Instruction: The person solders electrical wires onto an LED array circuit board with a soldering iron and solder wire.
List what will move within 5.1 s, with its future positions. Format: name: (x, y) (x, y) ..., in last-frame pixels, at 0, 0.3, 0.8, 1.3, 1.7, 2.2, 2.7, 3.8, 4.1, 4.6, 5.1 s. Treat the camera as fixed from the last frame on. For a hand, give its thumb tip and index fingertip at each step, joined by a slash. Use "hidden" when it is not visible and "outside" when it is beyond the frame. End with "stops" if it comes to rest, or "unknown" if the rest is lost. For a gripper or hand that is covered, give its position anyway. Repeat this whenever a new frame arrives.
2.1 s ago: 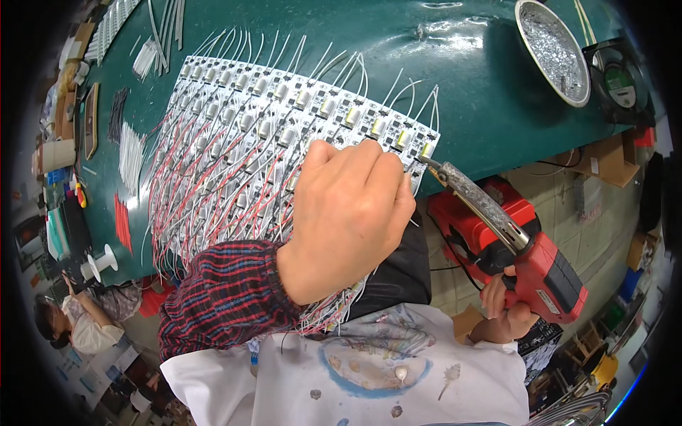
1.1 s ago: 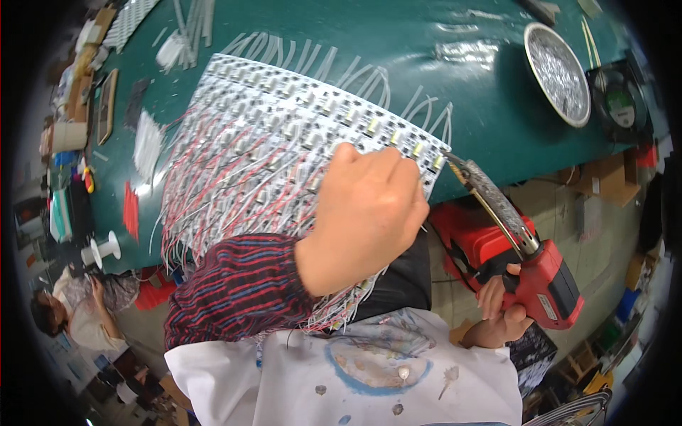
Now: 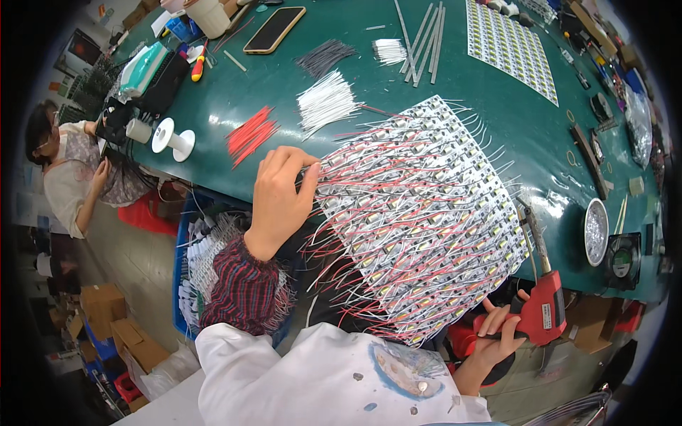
red soldering gun: (545, 298) (542, 297) (536, 292) (535, 293) (530, 299) (527, 296) (528, 291) (537, 306) (579, 267) (531, 164) (522, 160)
small bunch of white wires: hidden hidden hidden hidden hidden (326, 91) (337, 87) (396, 76) (419, 97) (414, 114) (413, 115)
left hand: (315, 168)/(312, 165) (313, 172)/(311, 163) (311, 177)/(311, 168) (317, 102)/(315, 90) (324, 96)/(328, 90) (323, 91)/(320, 89) (328, 95)/(331, 91) (393, 83)/(389, 79) (422, 101)/(412, 100) (421, 112)/(409, 114) (419, 113)/(407, 115)
right hand: (519, 315)/(523, 290) (516, 313)/(521, 289) (507, 309)/(514, 286) (506, 308)/(517, 286) (500, 315)/(508, 290) (499, 311)/(506, 287) (502, 306)/(510, 284) (512, 320)/(522, 294) (552, 304)/(563, 258) (522, 193)/(520, 185) (518, 184)/(507, 196)

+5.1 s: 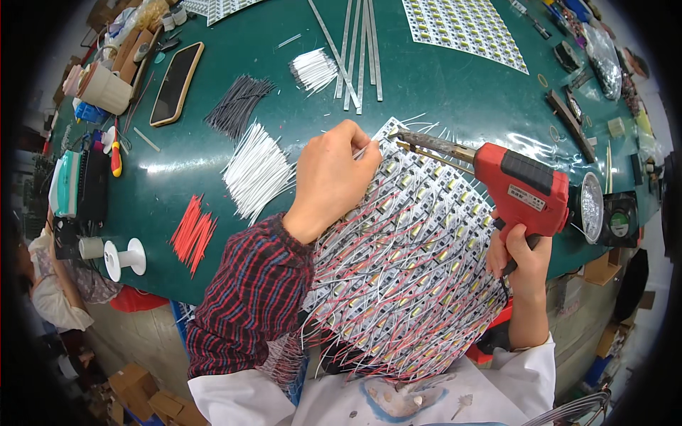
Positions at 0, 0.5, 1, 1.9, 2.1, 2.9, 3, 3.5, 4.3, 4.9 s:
red soldering gun: (514, 183) (504, 190) (514, 193) (531, 207) (525, 195) (503, 182) (507, 184) (522, 191) (522, 194) (524, 188)
right hand: (513, 220)/(499, 226) (492, 233)/(493, 223) (502, 234)/(499, 228) (521, 249)/(514, 229) (516, 236)/(509, 219) (496, 220)/(492, 211) (498, 222)/(495, 212) (514, 230)/(507, 216) (512, 233)/(507, 222) (520, 223)/(500, 202)

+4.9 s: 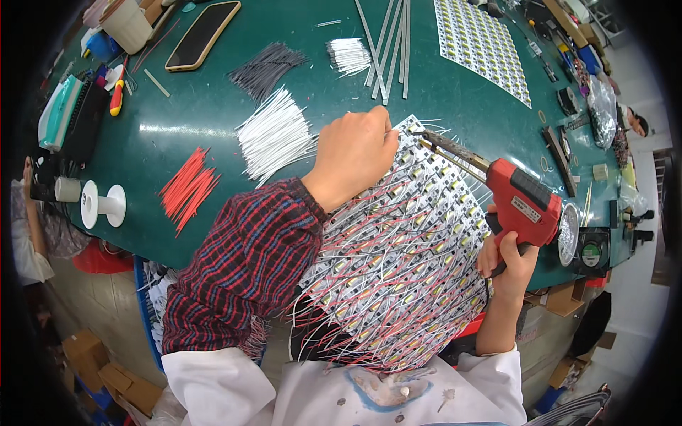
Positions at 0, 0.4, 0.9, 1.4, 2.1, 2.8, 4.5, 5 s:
red soldering gun: (518, 198) (516, 197) (561, 258) (586, 307) (555, 227) (520, 197) (577, 300) (576, 294)
small bunch of white wires: (391, 132) (396, 130) (391, 131) (372, 132) (385, 132) (400, 129) (361, 127) (361, 119)

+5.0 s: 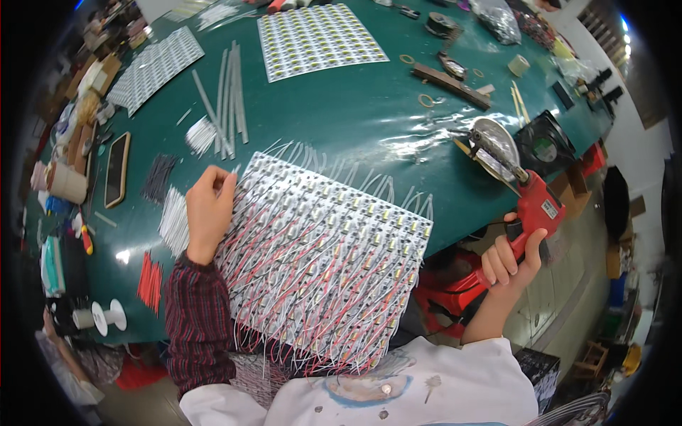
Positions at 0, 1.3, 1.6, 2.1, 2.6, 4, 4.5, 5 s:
red soldering gun: (535, 204) (389, 171) (388, 171) (385, 180) (403, 175) (425, 191) (402, 188) (404, 188)
small bunch of white wires: (229, 177) (263, 188) (263, 189) (262, 189) (249, 174) (274, 191) stops
left hand: (230, 174)/(224, 180) (266, 183)/(257, 190) (265, 183)/(256, 190) (265, 183)/(256, 190) (253, 174)/(247, 181) (278, 185)/(269, 189) (277, 187)/(267, 194) unknown
right hand: (547, 231)/(512, 212) (389, 207)/(385, 201) (388, 210)/(384, 198) (380, 224)/(382, 208) (396, 216)/(396, 210) (428, 231)/(414, 205) (397, 230)/(396, 212) (400, 228)/(399, 215)

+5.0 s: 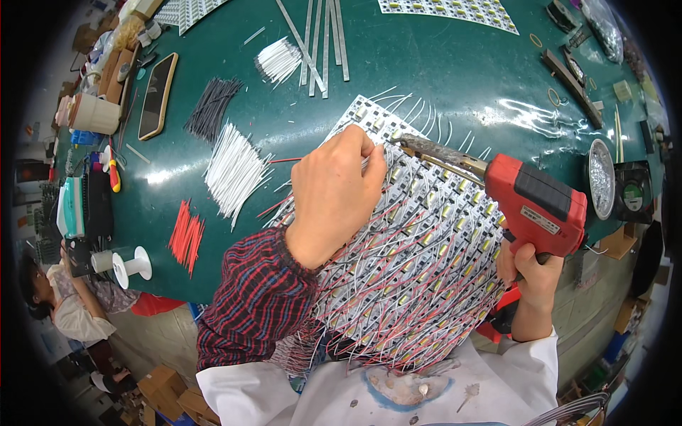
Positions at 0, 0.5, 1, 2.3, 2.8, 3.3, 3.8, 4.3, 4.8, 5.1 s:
red soldering gun: (529, 199) (522, 198) (532, 203) (532, 219) (543, 229) (565, 244) (543, 241) (535, 239) (551, 249) (566, 260)
small bunch of white wires: (372, 153) (371, 153) (371, 153) (386, 164) (384, 164) (416, 167) (398, 180) (399, 180) (399, 178) (350, 182)
right hand: (516, 246)/(511, 225) (511, 248)/(509, 222) (504, 253)/(510, 227) (510, 267)/(517, 231) (528, 280)/(527, 232) (558, 284)/(538, 245) (528, 289)/(524, 247) (514, 282)/(522, 247) (533, 297)/(527, 265) (549, 306)/(543, 263)

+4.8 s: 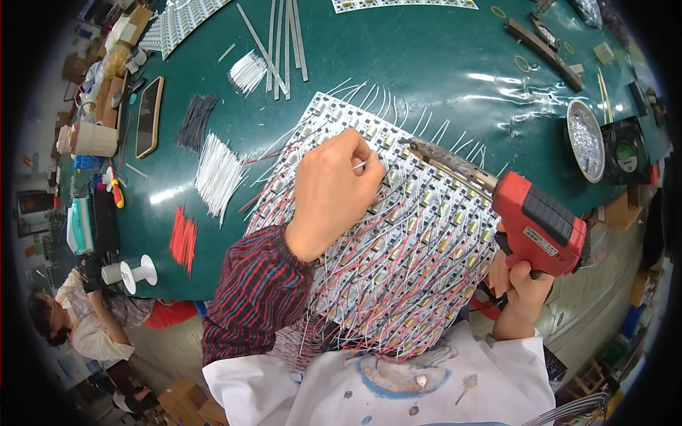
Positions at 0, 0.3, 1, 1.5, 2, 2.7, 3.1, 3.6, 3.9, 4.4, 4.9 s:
red soldering gun: (531, 216) (550, 227) (527, 226) (523, 226) (531, 234) (516, 223) (525, 229) (552, 236) (551, 236) (557, 244) (557, 248)
small bunch of white wires: (362, 163) (312, 171) (383, 174) (383, 175) (381, 173) (384, 171) (385, 170) hidden hidden hidden hidden
white wire: hidden hidden hidden hidden hidden hidden hidden hidden hidden (206, 167) (405, 181)
left hand: (373, 156)/(360, 160) (316, 173)/(312, 173) (388, 165)/(377, 170) (390, 165)/(378, 170) (389, 165)/(376, 168) (392, 163)/(379, 166) (392, 161)/(380, 166) (340, 159)/(335, 157) (224, 167)/(222, 160) (204, 174)/(201, 175) (415, 179)/(403, 178)
right hand: (515, 268)/(509, 236) (536, 278)/(527, 234) (516, 281)/(510, 230) (504, 274)/(504, 234) (513, 282)/(511, 235) (497, 270)/(500, 238) (503, 274)/(503, 243) (543, 273)/(527, 235) (540, 269)/(525, 237) (544, 274)/(530, 242) (545, 287)/(527, 245)

